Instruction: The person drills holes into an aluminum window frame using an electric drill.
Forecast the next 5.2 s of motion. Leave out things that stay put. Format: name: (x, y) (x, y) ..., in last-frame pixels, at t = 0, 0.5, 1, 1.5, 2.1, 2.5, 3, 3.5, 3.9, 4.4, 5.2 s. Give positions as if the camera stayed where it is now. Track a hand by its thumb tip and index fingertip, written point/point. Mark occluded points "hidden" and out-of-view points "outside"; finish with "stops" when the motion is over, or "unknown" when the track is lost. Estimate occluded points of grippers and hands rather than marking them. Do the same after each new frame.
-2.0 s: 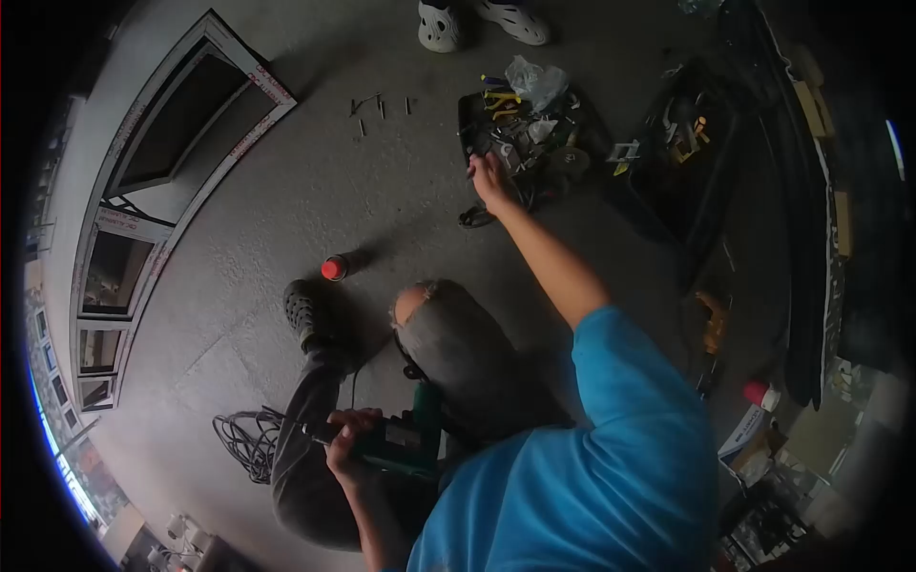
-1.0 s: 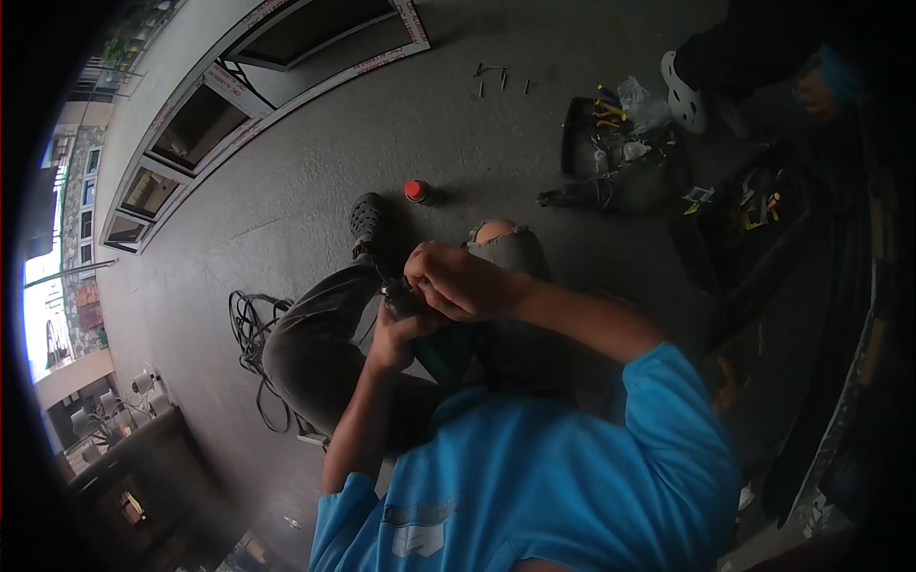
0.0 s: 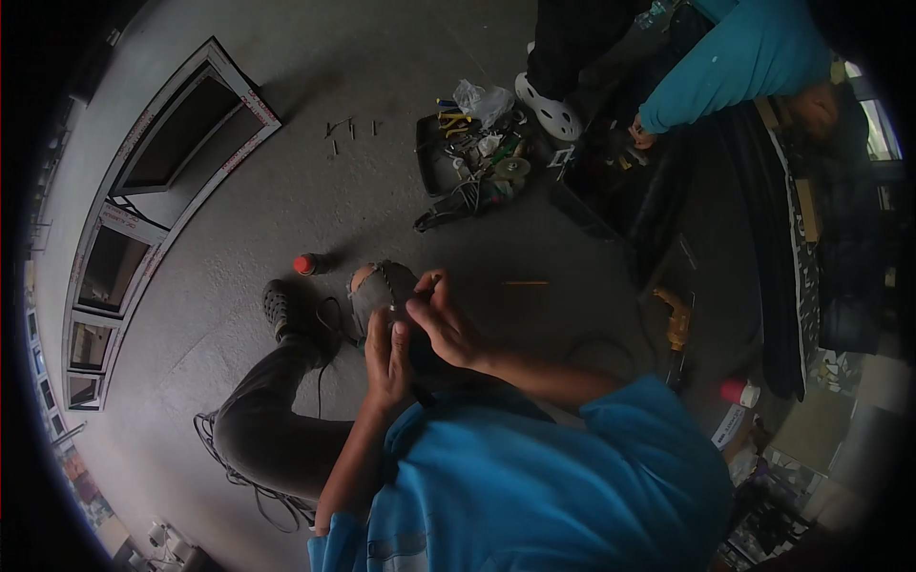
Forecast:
green electric drill: (415, 366) (414, 365) (428, 366) (424, 376) (417, 371) (408, 366) (383, 309) (378, 302) (382, 304) (377, 304) (374, 306)
metal chuck key: (417, 299) (437, 323) (458, 317) (454, 355) (437, 349) (438, 334) (426, 244) (417, 240) (409, 249) (406, 249) (411, 259)
left hand: (403, 325)/(398, 306) (440, 344)/(417, 319) (473, 342)/(446, 290) (469, 372)/(458, 306) (455, 364)/(442, 288) (460, 341)/(438, 288) (395, 270)/(403, 257) (396, 264)/(382, 252) (402, 267)/(387, 253) (410, 276)/(393, 265) (386, 276)/(369, 262)
right hand: (413, 307)/(420, 289) (417, 338)/(428, 298) (439, 337)/(450, 309) (439, 371)/(449, 342) (416, 370)/(423, 342) (420, 348)/(431, 312) (432, 242)/(425, 240) (415, 245)/(409, 242) (401, 259)/(409, 231) (386, 269)/(405, 241) (380, 239)/(380, 243)

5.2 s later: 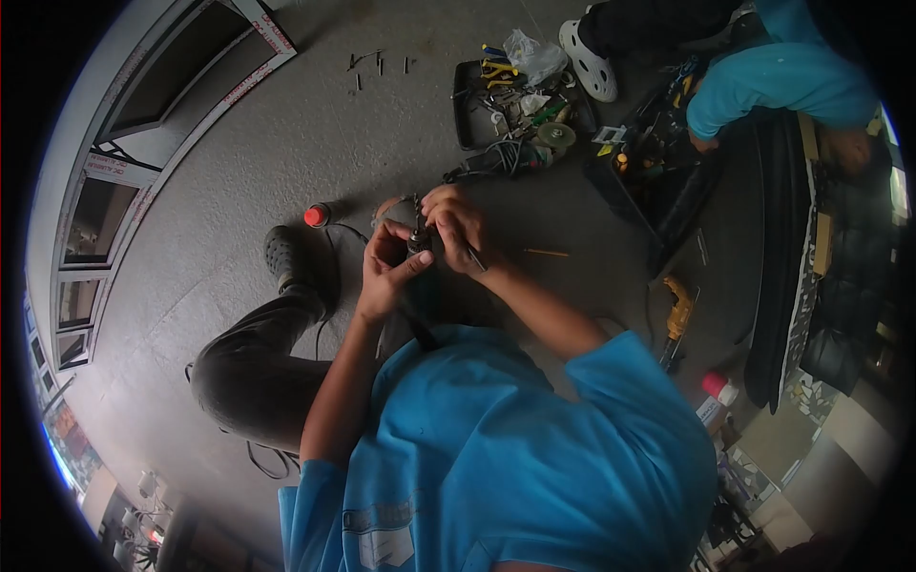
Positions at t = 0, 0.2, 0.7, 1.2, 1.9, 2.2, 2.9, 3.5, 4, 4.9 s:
green electric drill: (417, 293) (422, 275) (436, 285) (427, 283) (430, 283) (431, 285) (436, 284) stops
metal chuck key: (467, 247) (454, 228) (448, 197) (482, 221) (476, 191) (480, 201) (457, 203) (480, 198) (446, 195) (494, 205)
left hand: (433, 261)/(412, 241) (418, 238)/(405, 229) (441, 247)/(418, 236) (444, 241)/(445, 233) (446, 242)/(434, 225) (452, 247)/(433, 232) (473, 283)/(455, 263) (480, 281)/(464, 257) (470, 274)/(452, 259) (463, 250)/(460, 242)
right hand: (434, 222)/(428, 221) (431, 190)/(425, 208) (418, 194)/(419, 219) (453, 218)/(459, 226) (464, 196)/(466, 202) (462, 215)/(465, 207) (449, 247)/(455, 223) (460, 239)/(476, 220) (440, 237)/(453, 215) (481, 232)/(480, 216)

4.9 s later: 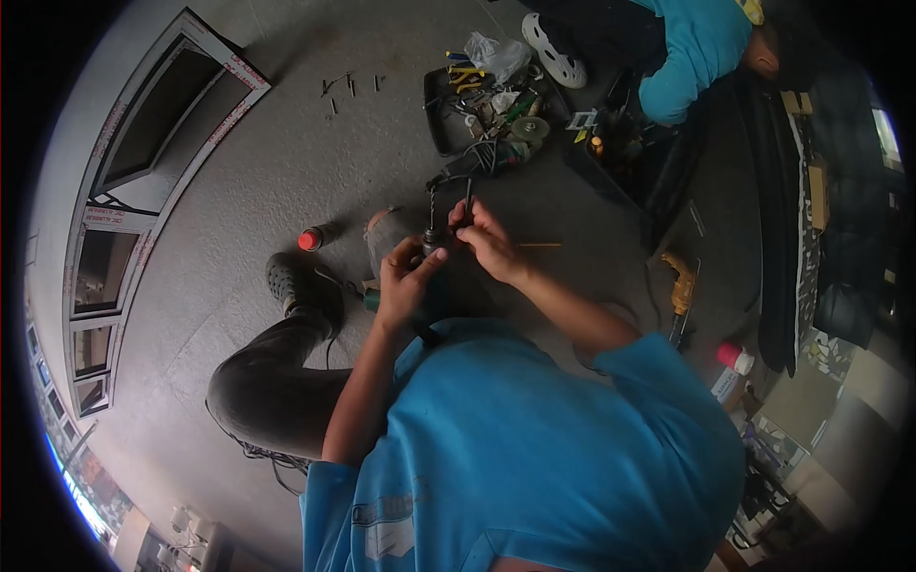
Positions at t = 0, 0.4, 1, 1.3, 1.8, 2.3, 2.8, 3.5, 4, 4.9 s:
green electric drill: (425, 290) (426, 291) (429, 291) (427, 291) (429, 289) (436, 288) (429, 291) (424, 291) (429, 291) (370, 415)
metal chuck key: (468, 206) (467, 213) (479, 221) (472, 225) (475, 216) (461, 232) (466, 210) (453, 203) (425, 206) hidden
left hand: (443, 252)/(440, 245) (451, 254)/(435, 248) (442, 255)/(442, 246) (440, 255)/(439, 247) (433, 250)/(440, 243) (439, 249)/(440, 244) (450, 259)/(435, 250) (461, 279)/(442, 257) (457, 283)/(434, 266) (354, 395)/(351, 386)
right hand: (460, 233)/(456, 218) (458, 233)/(454, 218) (467, 243)/(466, 229) (463, 239)/(461, 229) (461, 238)/(460, 225) (460, 239)/(458, 228) (427, 241)/(449, 211) (425, 238)/(447, 216) (421, 248)/(429, 224) (445, 143)/(449, 138)

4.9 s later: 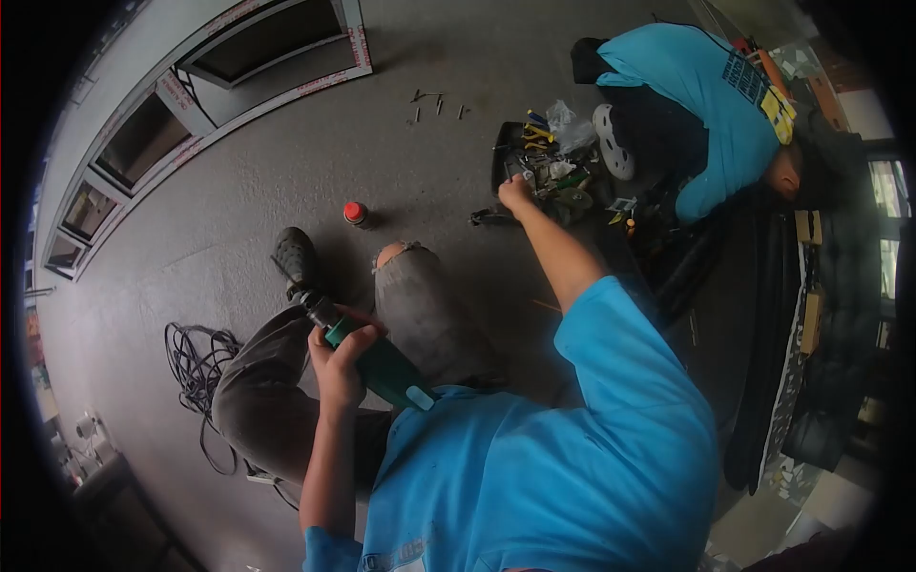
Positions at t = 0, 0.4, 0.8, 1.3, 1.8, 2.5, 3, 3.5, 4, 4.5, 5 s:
green electric drill: (375, 360) (279, 347) (209, 367) (90, 427) hidden hidden hidden (57, 278) (68, 268) stops
left hand: (370, 331)/(369, 323) (271, 326)/(275, 314) (204, 351)/(209, 349) (97, 426)/(96, 417) unknown
right hand: (506, 181)/(510, 179) (483, 186)/(488, 176) (186, 390)/(222, 339) (78, 452)/(88, 400) unknown

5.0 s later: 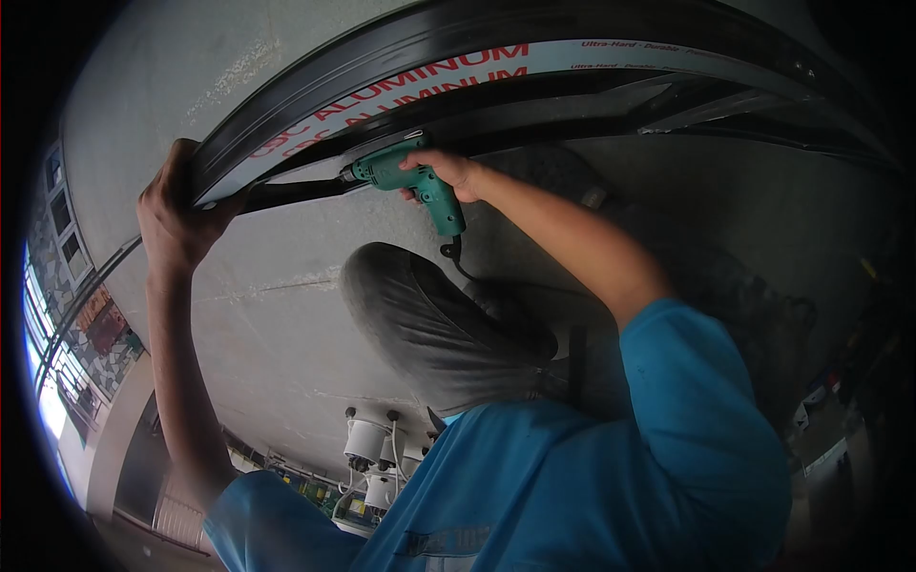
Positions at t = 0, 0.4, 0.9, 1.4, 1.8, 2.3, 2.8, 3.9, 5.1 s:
green electric drill: (401, 167) (399, 170) (406, 171) (402, 173) (402, 174) (404, 173) (402, 172) (400, 169) (444, 187)
left hand: (232, 187)/(204, 157) (237, 179)/(200, 158) (238, 171)/(202, 149) (237, 182)/(197, 162) (239, 189)/(197, 168) (248, 185)/(201, 167) (251, 187)/(208, 169) (254, 171)/(213, 150) (141, 216)/(100, 188)
right hand: (401, 164)/(394, 177) (402, 162)/(393, 179) (406, 160)/(397, 175) (406, 158)/(396, 179) (404, 160)/(396, 181) (404, 156)/(396, 177) (400, 160)/(396, 177) (397, 163)/(398, 173) (427, 212)/(434, 180)

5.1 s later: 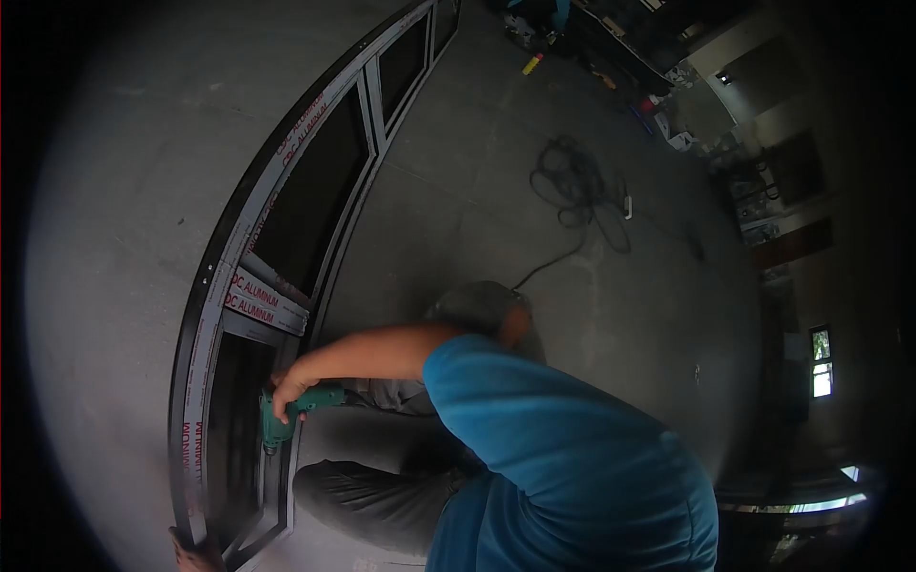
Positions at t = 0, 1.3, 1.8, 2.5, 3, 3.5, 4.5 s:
green electric drill: (283, 412) (425, 311) (521, 344) (562, 354) (581, 354) (588, 311) (561, 256)
left hand: (204, 533)/(171, 534) (229, 548)/(179, 538) (439, 362)/(452, 349) (561, 313)/(559, 315) (578, 326)/(578, 324) (579, 277)/(581, 283) (563, 214)/(558, 223)
right hand: (286, 423)/(282, 415) (439, 342)/(426, 308) (548, 382)/(529, 321) (593, 382)/(576, 328) (606, 377)/(600, 338) (601, 342)/(586, 293) (581, 264)/(578, 238)

